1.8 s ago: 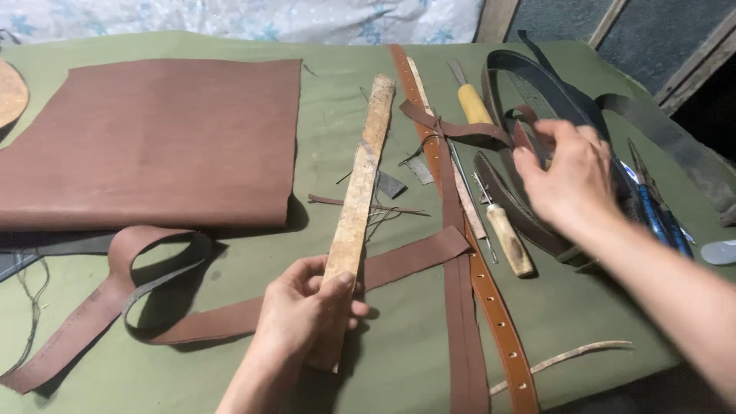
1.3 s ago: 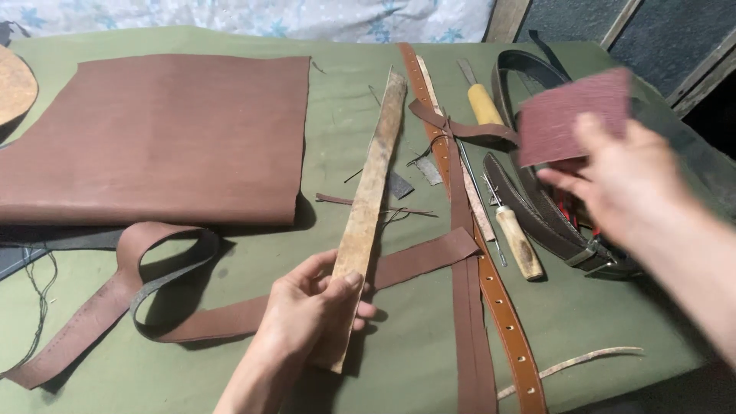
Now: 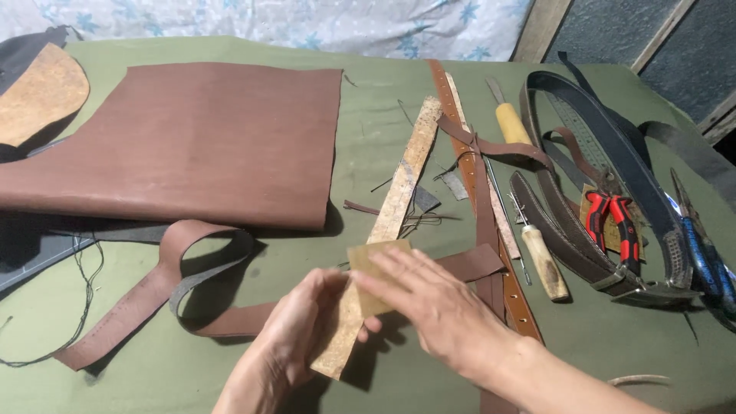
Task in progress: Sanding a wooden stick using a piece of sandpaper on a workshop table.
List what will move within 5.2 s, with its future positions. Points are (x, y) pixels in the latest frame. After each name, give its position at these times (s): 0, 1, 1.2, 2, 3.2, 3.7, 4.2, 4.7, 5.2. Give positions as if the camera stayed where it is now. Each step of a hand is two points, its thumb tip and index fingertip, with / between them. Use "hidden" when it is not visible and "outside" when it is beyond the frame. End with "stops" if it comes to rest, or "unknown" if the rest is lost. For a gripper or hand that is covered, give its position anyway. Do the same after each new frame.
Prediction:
piece of sandpaper: (382, 276) (397, 253) (409, 242) (414, 248) (395, 270) (387, 278) (390, 281) (393, 274) (397, 265)
left hand: (346, 278)/(376, 284) (328, 252)/(381, 289) (329, 253)/(384, 277) (332, 254)/(381, 277) (345, 256)/(371, 295) (346, 260)/(371, 295) (353, 260)/(373, 293) (333, 257)/(368, 285) (318, 246)/(381, 281)
right hand: (443, 307)/(353, 271) (446, 281)/(369, 256) (457, 272)/(384, 243) (452, 278)/(384, 245) (419, 287)/(366, 268) (402, 302)/(363, 273) (444, 311)/(369, 277) (449, 309)/(368, 260) (434, 290)/(374, 253)

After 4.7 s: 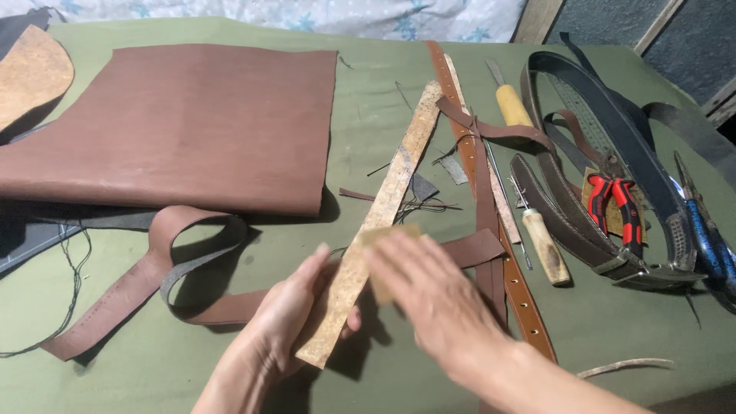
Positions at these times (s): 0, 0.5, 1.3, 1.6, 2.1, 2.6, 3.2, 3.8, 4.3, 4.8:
piece of sandpaper: (391, 262) (395, 253) (386, 259) (388, 257) (371, 269) (369, 269) (375, 252) (376, 252) (393, 242) (375, 249)
left hand: (330, 246)/(366, 274) (315, 234)/(379, 269) (322, 237)/(370, 277) (330, 242)/(377, 270) (313, 234)/(371, 269) (318, 236)/(361, 280) (321, 237)/(375, 270) (321, 238)/(366, 282) (321, 237)/(379, 257) (323, 239)/(358, 280)
right hand: (448, 297)/(366, 248) (433, 278)/(372, 241) (424, 288)/(360, 253) (429, 291)/(374, 242) (431, 291)/(339, 266) (422, 294)/(331, 272) (425, 293)/(354, 250) (425, 288)/(357, 255) (437, 284)/(368, 239) (438, 285)/(362, 251)

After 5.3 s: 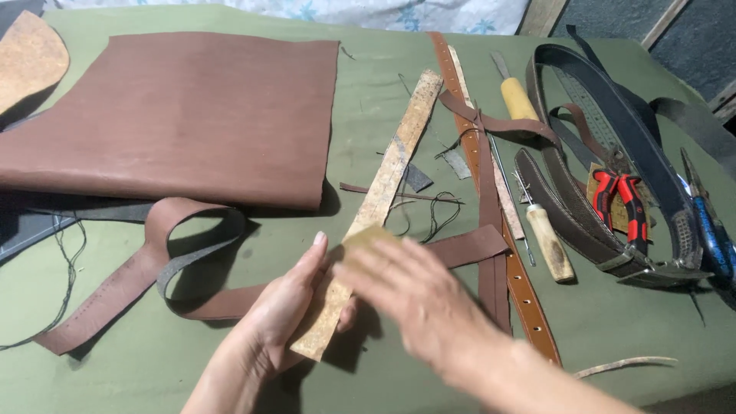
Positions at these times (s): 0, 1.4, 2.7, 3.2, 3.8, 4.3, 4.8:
piece of sandpaper: (373, 259) (374, 246) (364, 267) (367, 267) (365, 258) (360, 269) (362, 273)
left hand: (327, 231)/(360, 267) (327, 235)/(362, 279) (329, 235)/(358, 267) (327, 231)/(368, 274) (330, 233)/(353, 278) (335, 241)/(364, 258) (339, 243)/(363, 264)
right hand: (430, 297)/(336, 267) (436, 289)/(369, 231) (424, 297)/(340, 254) (439, 299)/(335, 265) (431, 285)/(337, 254) (412, 301)/(333, 266) (415, 302)/(342, 261)

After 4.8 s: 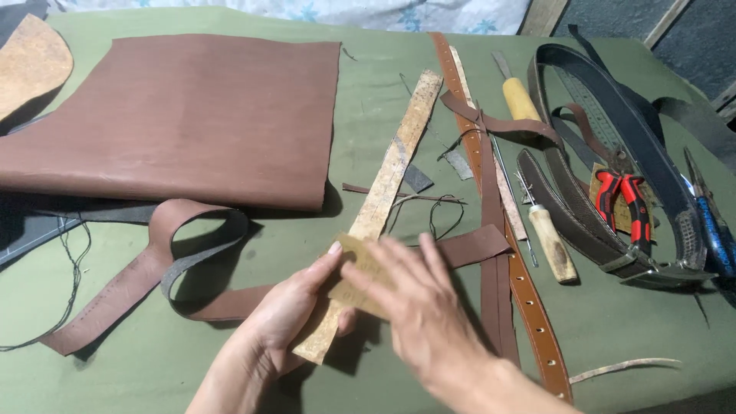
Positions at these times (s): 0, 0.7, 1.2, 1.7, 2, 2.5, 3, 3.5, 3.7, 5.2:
flat pale wooden stick: (376, 210) (375, 210) (375, 210) (373, 212) (375, 211) (373, 210) (373, 211) (374, 212) (377, 213) (352, 207)
piece of sandpaper: (365, 275) (390, 239) (375, 261) (366, 274) (371, 270) (364, 271) (346, 271) (399, 227) (401, 223) (409, 216)
left hand: (342, 245)/(365, 265) (344, 249)/(376, 256) (345, 248)/(362, 281) (346, 248)/(366, 265) (346, 250)/(356, 275) (344, 251)/(355, 277) (308, 226)/(365, 267) (335, 244)/(371, 250) (342, 251)/(382, 272) (336, 244)/(326, 235)
right hand: (417, 303)/(345, 263) (442, 276)/(387, 230) (432, 282)/(354, 252) (424, 300)/(343, 268) (429, 296)/(351, 262) (422, 292)/(343, 266) (396, 291)/(327, 266) (443, 265)/(403, 211) (434, 255)/(413, 210) (435, 255)/(418, 205)

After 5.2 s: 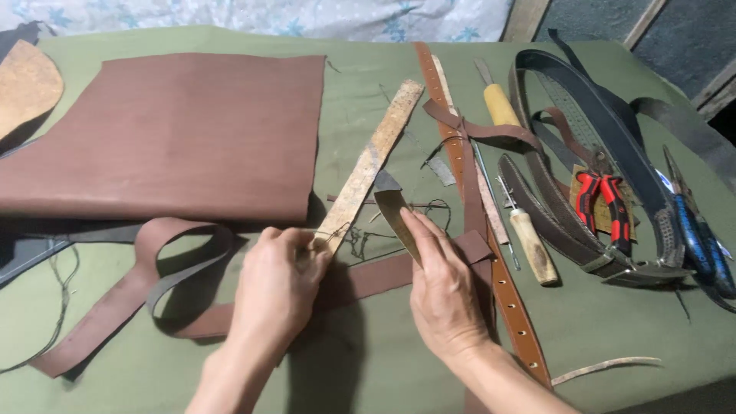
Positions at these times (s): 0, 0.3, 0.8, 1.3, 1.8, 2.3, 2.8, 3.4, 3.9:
flat pale wooden stick: (342, 216) (341, 214) (341, 214) (340, 217) (363, 219) (377, 227) (374, 224) stops
piece of sandpaper: (397, 223) (398, 220) (394, 225) (393, 225) (390, 226) (381, 238) (376, 245) (418, 218) (383, 230)
tangled black thread: (333, 238) (310, 242) (136, 237) (134, 272) stops
left hand: (327, 253)/(318, 244) (287, 244)/(289, 249) (87, 174)/(76, 190) (342, 268)/(310, 248) (370, 266)/(345, 244) (365, 258)/(371, 251) (369, 277)/(366, 248) (362, 280)/(374, 242) (361, 280)/(380, 240)
right hand: (425, 260)/(406, 211) (422, 259)/(409, 211) (423, 263)/(406, 215) (423, 262)/(404, 215) (425, 265)/(403, 216) (432, 281)/(371, 228) (414, 277)/(364, 241) (462, 257)/(382, 218) (427, 257)/(350, 238)

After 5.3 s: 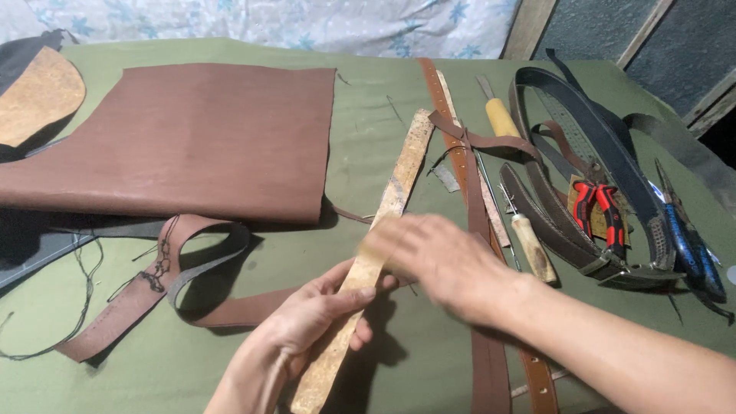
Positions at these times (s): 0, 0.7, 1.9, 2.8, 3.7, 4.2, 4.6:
piece of sandpaper: (385, 247) (374, 250) (369, 241) (386, 228) (361, 244) (375, 225) (368, 239)
left hand: (375, 294)/(383, 267) (372, 296)/(371, 281) (364, 288)/(371, 272) (370, 277)/(382, 252) (365, 277)/(373, 259) (360, 275)/(377, 254) (359, 280)/(371, 256)
right hand: (438, 266)/(360, 246) (430, 278)/(345, 251) (436, 264)/(339, 245) (442, 269)/(367, 221) (404, 266)/(334, 245) (433, 268)/(356, 219) (441, 264)/(345, 236)

